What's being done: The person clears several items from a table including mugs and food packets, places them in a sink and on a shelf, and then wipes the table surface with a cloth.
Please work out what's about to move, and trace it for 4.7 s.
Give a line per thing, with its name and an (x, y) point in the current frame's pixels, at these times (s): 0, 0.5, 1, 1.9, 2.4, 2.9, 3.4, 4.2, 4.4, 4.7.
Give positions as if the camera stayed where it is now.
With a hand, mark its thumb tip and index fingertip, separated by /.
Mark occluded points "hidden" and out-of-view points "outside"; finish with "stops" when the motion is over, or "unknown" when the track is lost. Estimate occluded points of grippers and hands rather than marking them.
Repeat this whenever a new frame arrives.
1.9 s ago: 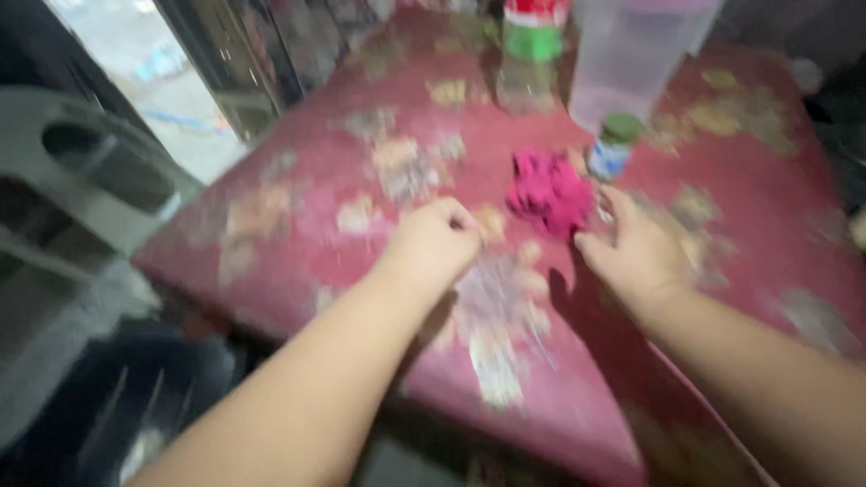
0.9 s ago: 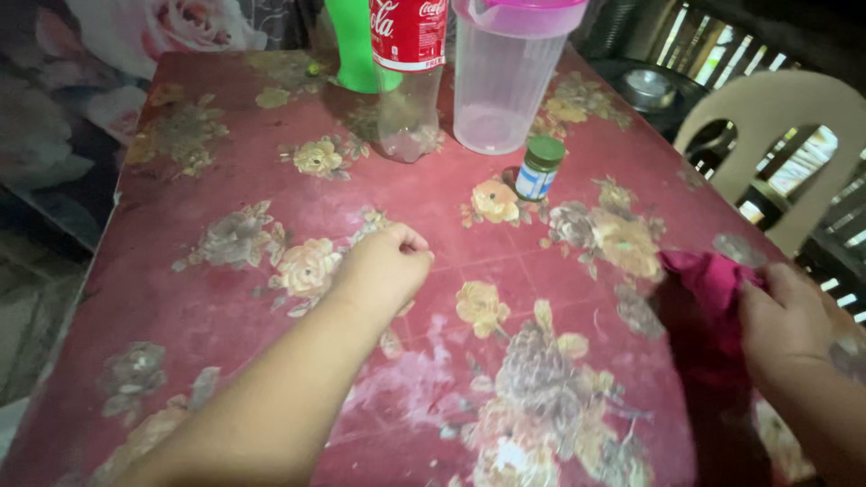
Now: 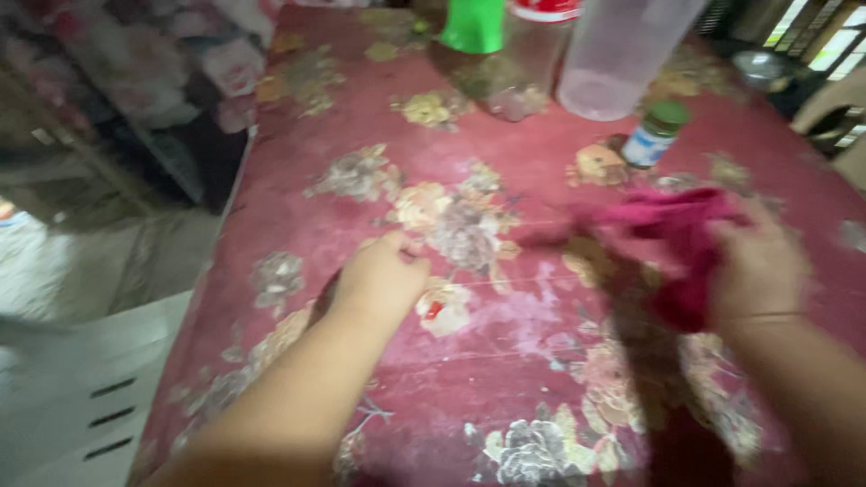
pink cloth: (677, 243) (586, 246) (642, 172) (396, 160) (413, 210) (378, 236) (644, 237) (580, 338) (523, 383) (630, 320)
left hand: (424, 258)/(416, 250) (421, 263)/(408, 246) (391, 252)/(366, 222) (373, 228)/(337, 203) (283, 300)/(257, 292) (306, 315)/(258, 301) (354, 290)/(321, 261) (467, 330)/(452, 308) (451, 331)/(440, 309) (434, 315)/(423, 302)
right hand: (706, 250)/(701, 243) (587, 282)/(605, 267) (650, 161)/(667, 154) (408, 199)/(400, 176) (444, 188)/(441, 192) (390, 268)/(386, 247) (658, 239)/(651, 230) (569, 389)/(569, 335) (514, 450)/(509, 394) (665, 318)/(660, 304)

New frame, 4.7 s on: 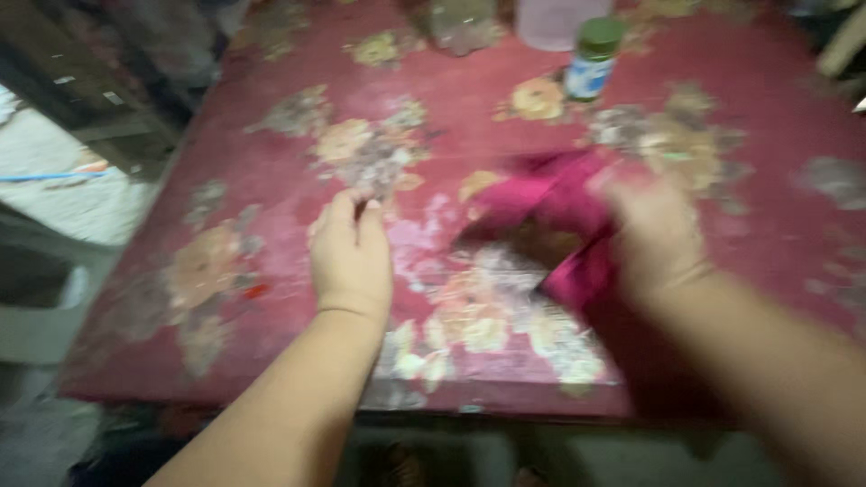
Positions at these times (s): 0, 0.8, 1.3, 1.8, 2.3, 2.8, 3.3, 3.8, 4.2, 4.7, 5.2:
pink cloth: (562, 214) (468, 194) (377, 270) (588, 210) (322, 279) (491, 103) (426, 67) (368, 14) (282, 122) (433, 199) (483, 259)
left hand: (376, 207)/(370, 197) (308, 275)/(295, 263) (227, 290)/(218, 277) (241, 274)/(233, 258) (247, 239)/(224, 229) (272, 167)/(269, 160) (294, 137)/(293, 131) (249, 122)/(241, 118) (234, 141)/(233, 137) (305, 183)/(310, 175) (435, 209)/(438, 209)
right hand: (602, 214)/(599, 202) (448, 239)/(452, 194) (398, 242)/(395, 247) (564, 204)/(567, 183) (313, 283)/(309, 273) (467, 110)/(505, 92) (404, 96)/(420, 66) (351, 39)/(360, 13) (292, 156)/(279, 134) (442, 174)/(457, 173) (507, 306)/(475, 271)

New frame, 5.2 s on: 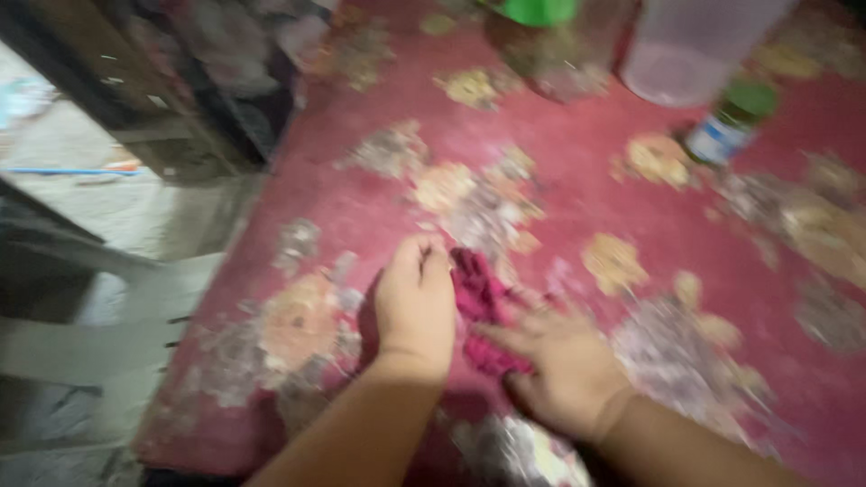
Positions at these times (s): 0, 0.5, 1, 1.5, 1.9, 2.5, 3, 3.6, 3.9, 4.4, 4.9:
pink cloth: (487, 314) outside (788, 215) (747, 70) (727, 85) outside outside outside outside (774, 42) (761, 86)
left hand: (438, 252)/(441, 250) (609, 262)/(602, 259) (700, 206)/(690, 200) (670, 187)/(662, 177) (629, 188)/(624, 181) (644, 208)/(650, 207) (717, 187)/(723, 179) (865, 172)/outside (821, 162)/(823, 159) (783, 122)/(781, 125) (728, 190)/(731, 187)
right hand: (511, 372)/(477, 328) outside (789, 264)/(780, 216) (747, 99)/(754, 72) (744, 108)/(735, 88) (764, 327)/(732, 301) outside outside outside outside (780, 128)/(748, 107)

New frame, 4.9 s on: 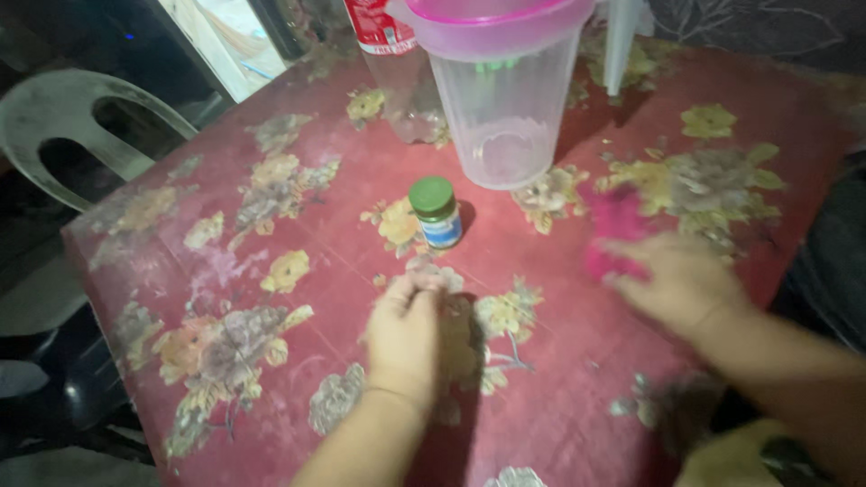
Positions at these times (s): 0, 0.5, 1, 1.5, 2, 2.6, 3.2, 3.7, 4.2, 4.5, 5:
pink cloth: (618, 233) (456, 485) (530, 392) (756, 63) (672, 22) (583, 84) (593, 175) outside (633, 393) (742, 338) outside
left hand: (436, 286)/(444, 287) (348, 339)/(362, 340) (337, 323)/(356, 323) (582, 119)/(592, 121) (556, 128)/(564, 131) (532, 139)/(539, 138) (489, 175)/(498, 171) (387, 386)/(404, 380) (228, 460)/(245, 454) (267, 451)/(288, 443) (224, 439)/(237, 431)
right hand: (612, 287)/(601, 248) outside/(421, 486) (581, 371)/(560, 349) (768, 20)/(785, 20) (614, 85)/(622, 66) (558, 104)/(559, 108) (562, 206)/(547, 176) outside (736, 327)/(710, 303) (719, 409)/(708, 359) outside

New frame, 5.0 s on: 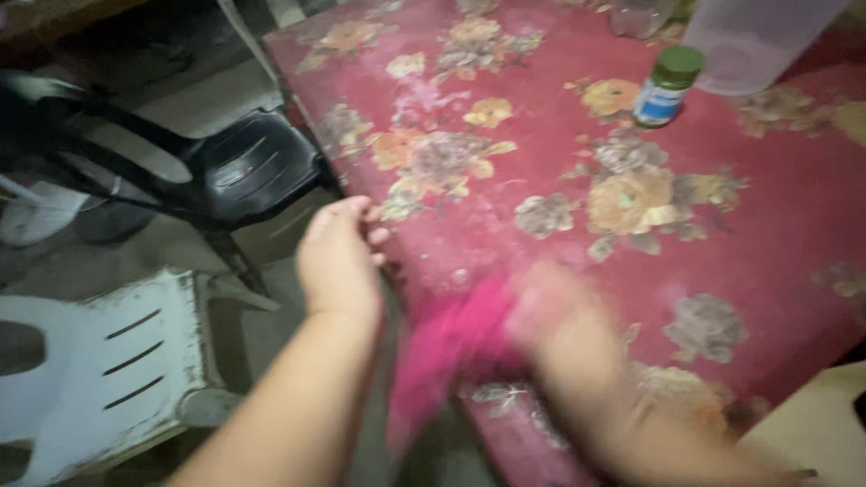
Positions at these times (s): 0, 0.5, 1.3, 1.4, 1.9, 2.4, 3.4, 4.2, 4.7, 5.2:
pink cloth: (453, 345) (570, 174) (481, 195) (369, 237) (520, 105) (569, 39) (382, 14) outside outside outside
left hand: (358, 206)/(365, 205) (458, 232)/(440, 211) (334, 170)/(337, 169) (318, 152)/(325, 153) (276, 83)/(286, 83) (357, 28)/(364, 28) outside (446, 19)/outside outside outside
right hand: (500, 347)/(492, 330) (547, 224)/(557, 190) (470, 251)/(462, 223) (393, 255)/(391, 228) (496, 114)/(537, 89) (513, 55)/(568, 37) (394, 13)/(404, 6) (494, 5)/(502, 6) outside outside

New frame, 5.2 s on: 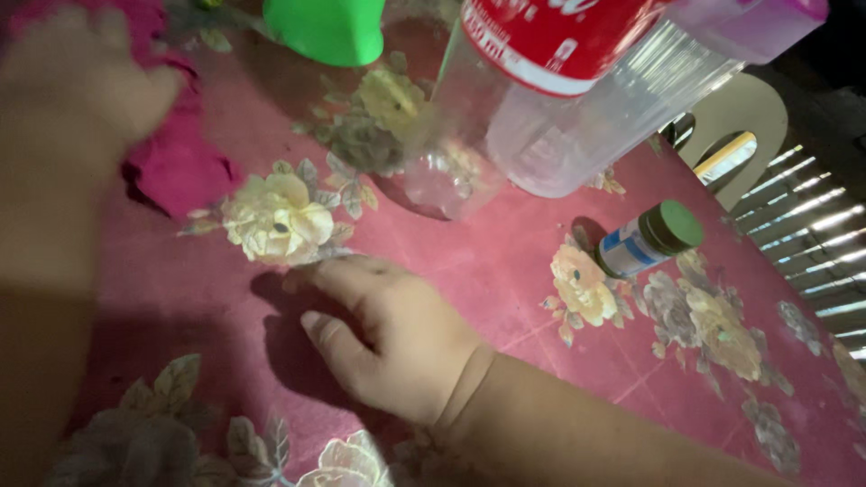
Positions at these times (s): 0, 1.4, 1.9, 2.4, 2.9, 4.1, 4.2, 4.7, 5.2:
pink cloth: (156, 115) (186, 329) (132, 111) outside (60, 434) outside outside outside outside
left hand: (178, 84)/(112, 34) (168, 315)/(140, 248) (112, 76)/(79, 40) outside (58, 457)/outside unknown
right hand: (320, 326)/(293, 283) (328, 311)/(295, 248) (317, 292)/(317, 278) (367, 303)/(342, 243) (383, 379)/(376, 337) outside outside outside outside

